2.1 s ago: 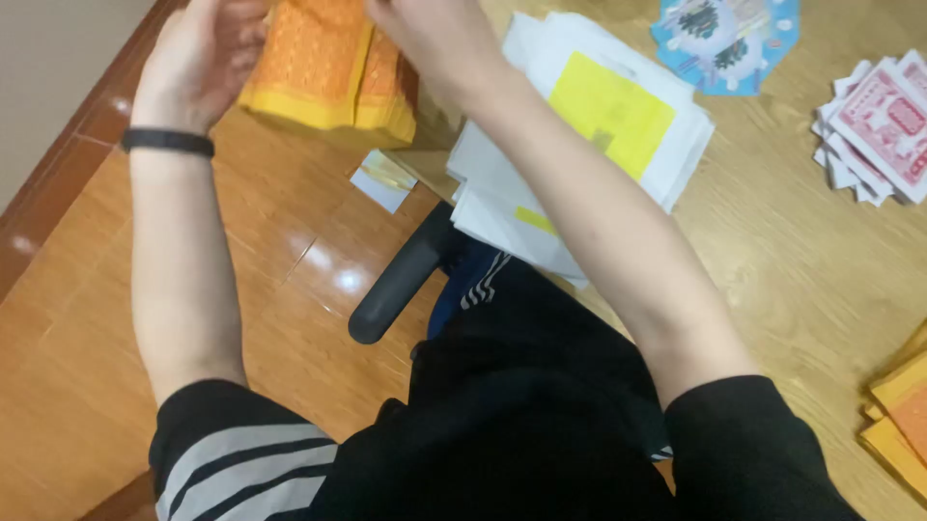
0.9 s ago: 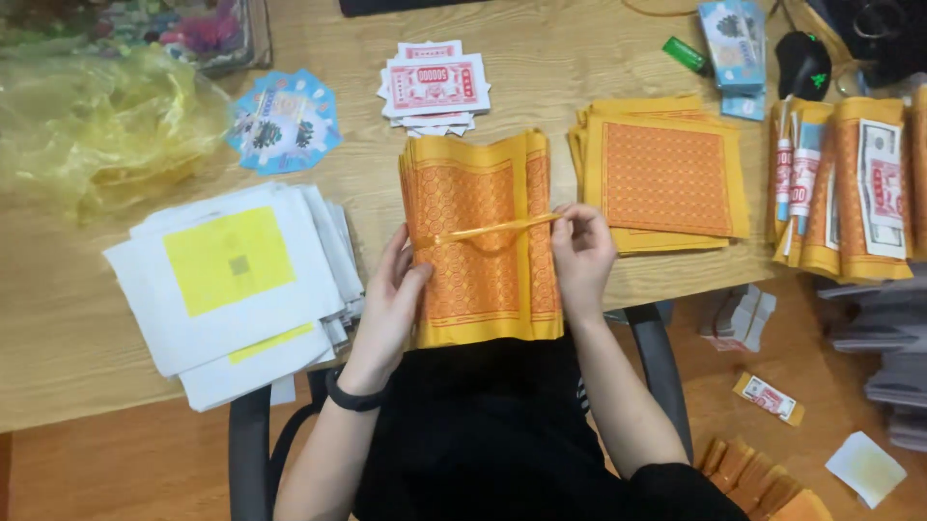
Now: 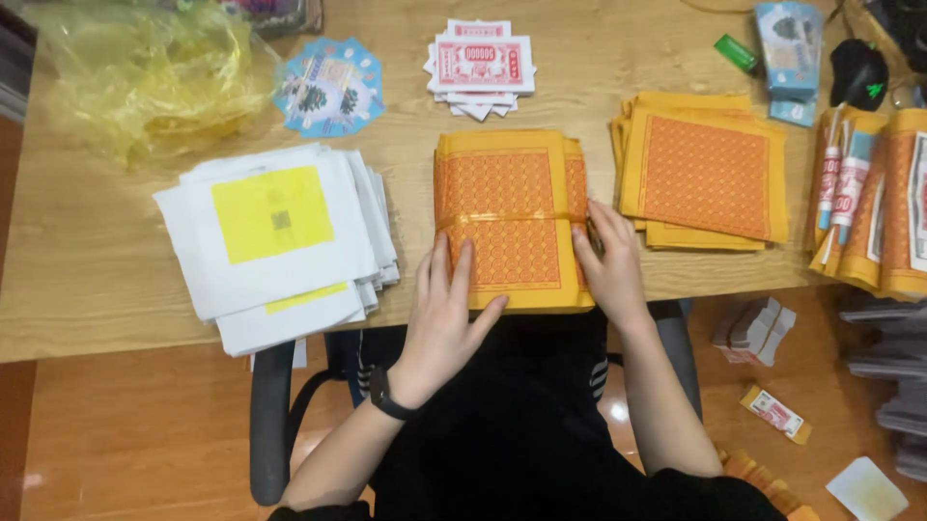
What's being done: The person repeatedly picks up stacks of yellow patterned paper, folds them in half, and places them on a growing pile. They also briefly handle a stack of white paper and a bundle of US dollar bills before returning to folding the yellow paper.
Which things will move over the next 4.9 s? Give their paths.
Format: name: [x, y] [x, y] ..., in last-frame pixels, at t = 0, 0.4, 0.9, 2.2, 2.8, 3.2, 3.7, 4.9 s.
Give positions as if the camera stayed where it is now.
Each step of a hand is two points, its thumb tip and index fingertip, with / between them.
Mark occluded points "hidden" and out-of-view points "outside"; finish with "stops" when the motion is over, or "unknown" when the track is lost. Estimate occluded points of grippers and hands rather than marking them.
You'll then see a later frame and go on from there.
ribbon-tied bundle of yellow patterned paper: [510, 220] [483, 219] stops
sheaf of yellow patterned paper: hidden hidden [511, 218] [487, 228] [542, 232] [537, 256] [531, 255] [529, 259]
left hand: [504, 300]/[467, 241] [495, 318]/[498, 267] [498, 288]/[498, 266] [485, 231]/[498, 207] [555, 264]/[521, 176] [539, 280]/[512, 199] [541, 275]/[504, 198] [527, 279]/[501, 204]
right hand: [574, 231]/[586, 201] [589, 264]/[576, 246] [624, 265]/[616, 224] [536, 248]/[519, 224] [555, 234]/[607, 267] [551, 251]/[547, 232] [545, 255]/[539, 217] [544, 265]/[536, 219]

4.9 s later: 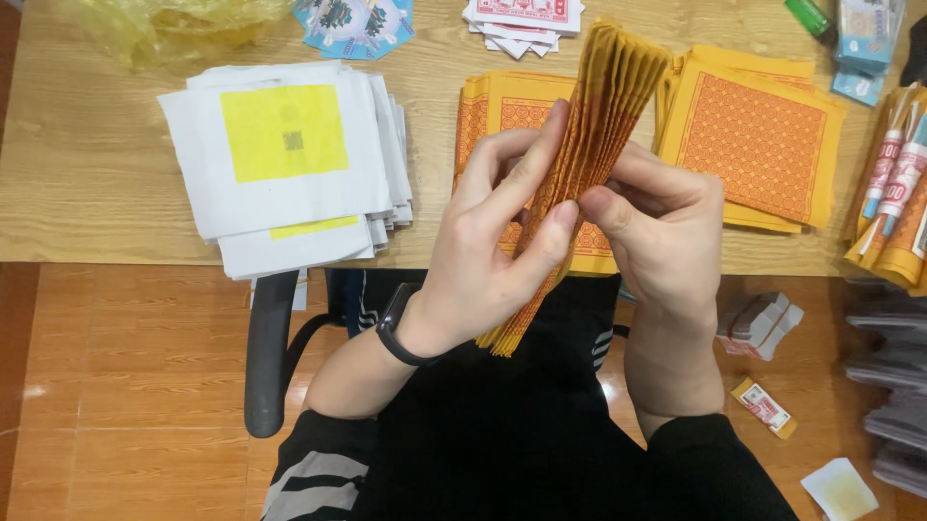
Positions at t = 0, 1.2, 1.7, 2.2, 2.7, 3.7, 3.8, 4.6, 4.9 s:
sheaf of yellow patterned paper: [577, 181] [558, 180] [459, 175] [597, 266] [779, 138] [760, 144] stops
sheaf of yellow patterned paper: hidden [624, 194] [769, 164] [768, 145] hidden hidden hidden hidden hidden
left hand: [568, 207]/[553, 113] [530, 208]/[533, 143] [430, 161]/[423, 107] [598, 233]/[628, 197] [707, 105]/[709, 96] [508, 268]/[530, 219] [508, 269]/[506, 210] [462, 214]/[491, 174] [472, 243]/[482, 202]
right hand: [585, 197]/[581, 149] [644, 184]/[642, 174] [843, 136]/[835, 137] [851, 119]/[828, 100] [844, 157]/[850, 147] [616, 261]/[612, 218] [613, 267]/[613, 222] [553, 266]/[570, 231] [586, 232]/[589, 222]

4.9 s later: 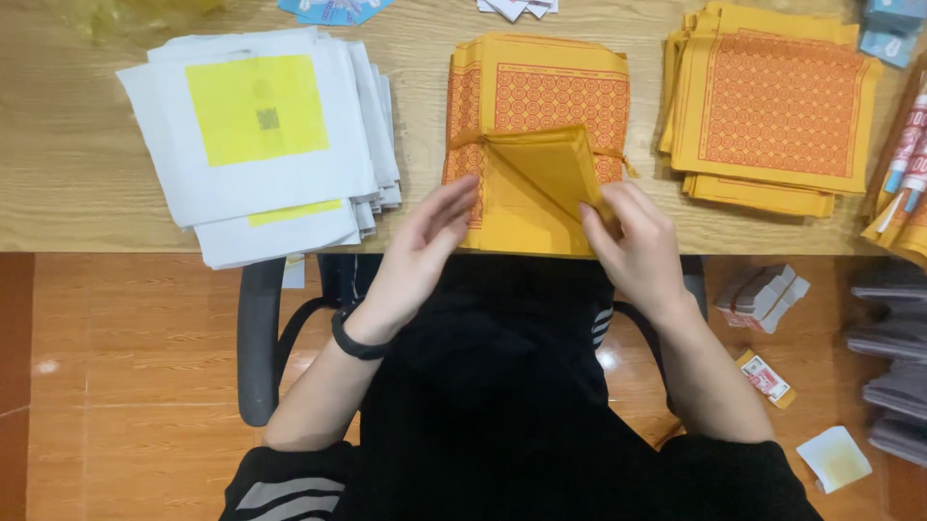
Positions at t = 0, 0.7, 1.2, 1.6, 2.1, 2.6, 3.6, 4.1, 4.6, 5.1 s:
sheaf of yellow patterned paper: [553, 145] [552, 149] [553, 148] [534, 247] [560, 213] [573, 154] [560, 157] [560, 162] [555, 157] [451, 132]
sheaf of yellow patterned paper: hidden hidden hidden hidden hidden hidden hidden hidden [587, 195] [798, 111]
left hand: [461, 223]/[472, 178] [475, 241]/[500, 257] [483, 200]/[501, 175] [482, 261]/[480, 220] [439, 221]/[430, 145] [562, 232]/[545, 136] [549, 238]/[528, 133] [550, 239]/[530, 130] [531, 212]/[526, 127] [388, 150]/[388, 87]
right hand: [584, 208]/[587, 198] [586, 228]/[588, 218] [571, 237]/[570, 213] [578, 293]/[575, 292] [610, 220]/[607, 196] [580, 193]/[581, 138] [553, 198]/[573, 137] [556, 202]/[574, 141] [555, 180]/[573, 172] [848, 110]/[862, 87]

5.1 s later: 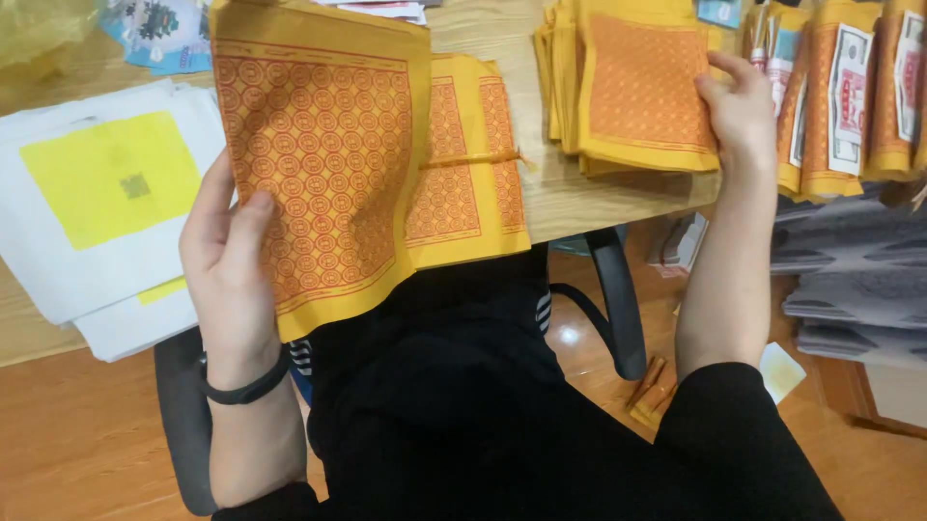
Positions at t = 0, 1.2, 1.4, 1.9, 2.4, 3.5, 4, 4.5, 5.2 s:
sheaf of yellow patterned paper: [330, 166] [783, 32] [659, 76] [651, 90] [643, 92] [638, 100] stops
sheaf of yellow patterned paper: [649, 87] [739, 110] [739, 110] hidden hidden hidden hidden hidden hidden
sheaf of yellow patterned paper: hidden hidden hidden hidden hidden [416, 162] [417, 156] [424, 189] [407, 174]
left hand: [265, 198]/[252, 133] [625, 26]/[679, 11] [619, 119]/[627, 107] [608, 154]/[620, 141] [614, 190]/[638, 143] [435, 271]/[444, 229] [436, 261]/[436, 236] [436, 299]/[451, 259] [390, 202]/[387, 167]

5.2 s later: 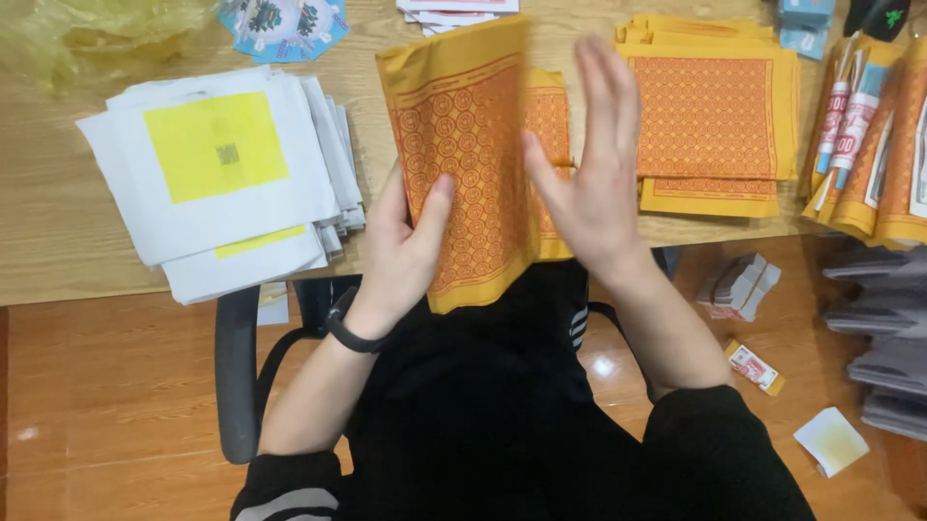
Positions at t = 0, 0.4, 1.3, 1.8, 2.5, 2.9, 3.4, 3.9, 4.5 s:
sheaf of yellow patterned paper: [463, 166] [514, 173] [506, 203] [505, 203] [499, 207] [421, 180] [423, 193] [612, 224] [743, 105]
sheaf of yellow patterned paper: hidden hidden hidden hidden hidden [690, 127] [716, 123] [731, 100] [731, 100]
left hand: [446, 186]/[447, 156] [541, 232]/[491, 125] [512, 218]/[479, 123] [506, 220]/[476, 127] [512, 221]/[485, 132] [380, 174]/[366, 130] [375, 168]/[377, 123] [602, 192]/[641, 160] [646, 148]/[676, 135]
right hand: [522, 139]/[564, 67] [510, 180]/[534, 197] [523, 171]/[537, 207] [522, 174]/[542, 212] [525, 178]/[530, 199] [811, 72]/[790, 56] [792, 82]/[779, 61] [714, 231]/[715, 132] [829, 107]/[817, 108]

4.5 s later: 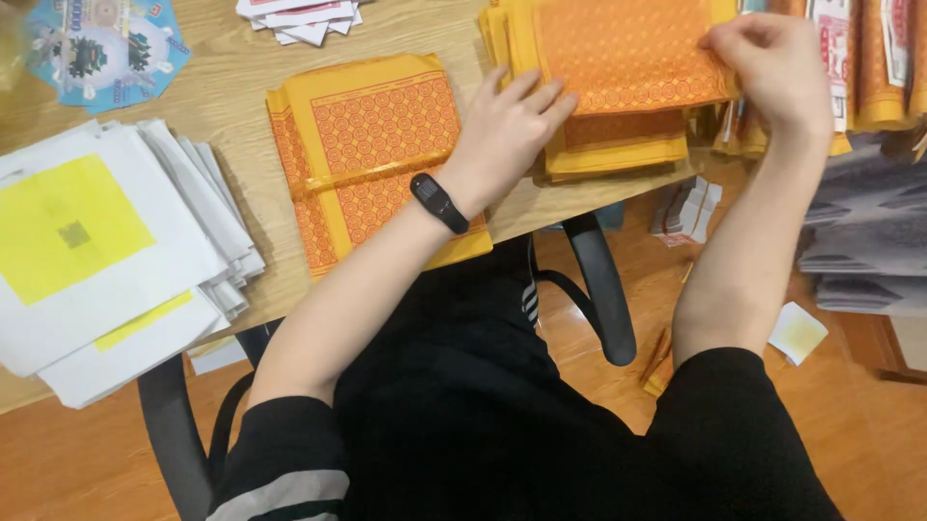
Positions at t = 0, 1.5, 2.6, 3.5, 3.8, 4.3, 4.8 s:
sheaf of yellow patterned paper: [630, 51] [581, 84] stops
sheaf of yellow patterned paper: [394, 159] [388, 172] [391, 172] [421, 272] [452, 292] [410, 202] [381, 205]
left hand: [544, 116]/[570, 98] [277, 280]/[302, 241] [357, 270]/[359, 265] [366, 300]/[373, 314] [375, 331]/[382, 328] [379, 267]/[350, 203] [357, 279]/[341, 213]
right hand: [717, 33]/[706, 36] [428, 281]/[418, 243] [421, 231]/[436, 226] [490, 259]/[498, 268] [512, 265]/[531, 292] [399, 208]/[414, 197] [374, 228]/[383, 196]

